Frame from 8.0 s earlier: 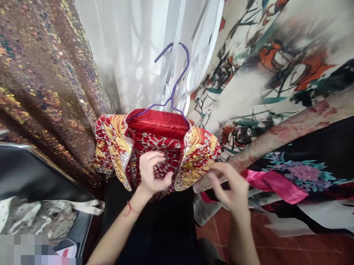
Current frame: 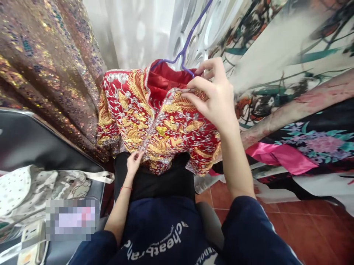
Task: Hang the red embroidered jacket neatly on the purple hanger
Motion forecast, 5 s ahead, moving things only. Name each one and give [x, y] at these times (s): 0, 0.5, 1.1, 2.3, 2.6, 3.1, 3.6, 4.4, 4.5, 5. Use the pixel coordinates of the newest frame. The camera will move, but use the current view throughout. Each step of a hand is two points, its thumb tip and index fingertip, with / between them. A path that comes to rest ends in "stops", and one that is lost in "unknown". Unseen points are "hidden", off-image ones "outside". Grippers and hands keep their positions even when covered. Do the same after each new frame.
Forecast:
red embroidered jacket: [156, 121] [158, 122] [156, 123] [161, 124] [162, 124] [162, 123] [164, 121] [164, 118] [164, 117] [164, 120]
left hand: [145, 152]/[143, 156] [150, 145]/[148, 148] [132, 150]/[122, 142] [143, 158]/[138, 157] [146, 154]/[140, 155] [154, 159]/[152, 159] [159, 161]/[157, 161] [158, 161]/[157, 162] [157, 163]/[158, 161] [155, 167]/[150, 171]
right hand: [182, 93]/[185, 92] [189, 117]/[210, 108] [189, 106]/[203, 93] [164, 162]/[166, 162] [168, 159]/[168, 159] [164, 161]/[165, 162] [161, 162]/[163, 166] [162, 164]/[165, 169] [162, 164]/[165, 170] [162, 170]/[165, 174]

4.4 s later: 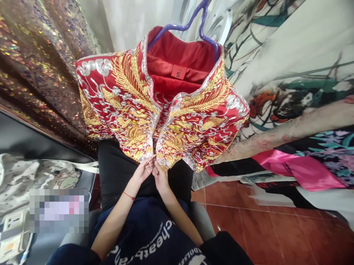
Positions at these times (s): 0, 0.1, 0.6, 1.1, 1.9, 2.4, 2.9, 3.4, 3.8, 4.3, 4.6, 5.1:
red embroidered jacket: [161, 110] [161, 109] [161, 113] [160, 114] [162, 113] [160, 118] [161, 120] [160, 121] [159, 120] [157, 123] [159, 127] [159, 128]
left hand: [152, 158]/[151, 159] [151, 159]/[152, 157] [147, 164]/[142, 168] [147, 168]/[141, 173] [149, 168]/[142, 175] [148, 169]/[141, 178] [151, 170]/[142, 180] [153, 175]/[146, 184] [153, 173]/[149, 171] [150, 170]/[145, 164] [154, 178]/[150, 169] [152, 179]/[149, 168]
right hand: [155, 162]/[158, 167] [155, 162]/[159, 168] [154, 169]/[158, 173] [152, 170]/[154, 169] [151, 172]/[154, 168] [151, 173]/[153, 168] [151, 173]/[152, 172] [153, 172]/[154, 173] [153, 170]/[155, 171] [150, 170]/[153, 186] [155, 172]/[156, 181] [152, 177]/[156, 183]

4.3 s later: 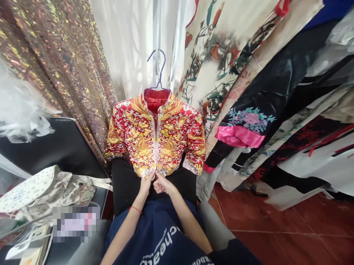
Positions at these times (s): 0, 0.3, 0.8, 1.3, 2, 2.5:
left hand: [155, 170]/[151, 167] [159, 173]/[155, 170] [157, 173]/[155, 169] [160, 175]/[158, 176] [155, 158]/[153, 156] [157, 154]/[154, 151]
right hand: [155, 170]/[158, 182] [159, 170]/[160, 177] [157, 171]/[161, 177] [155, 160]/[155, 161] [154, 155]/[154, 159] [155, 132]/[153, 135]

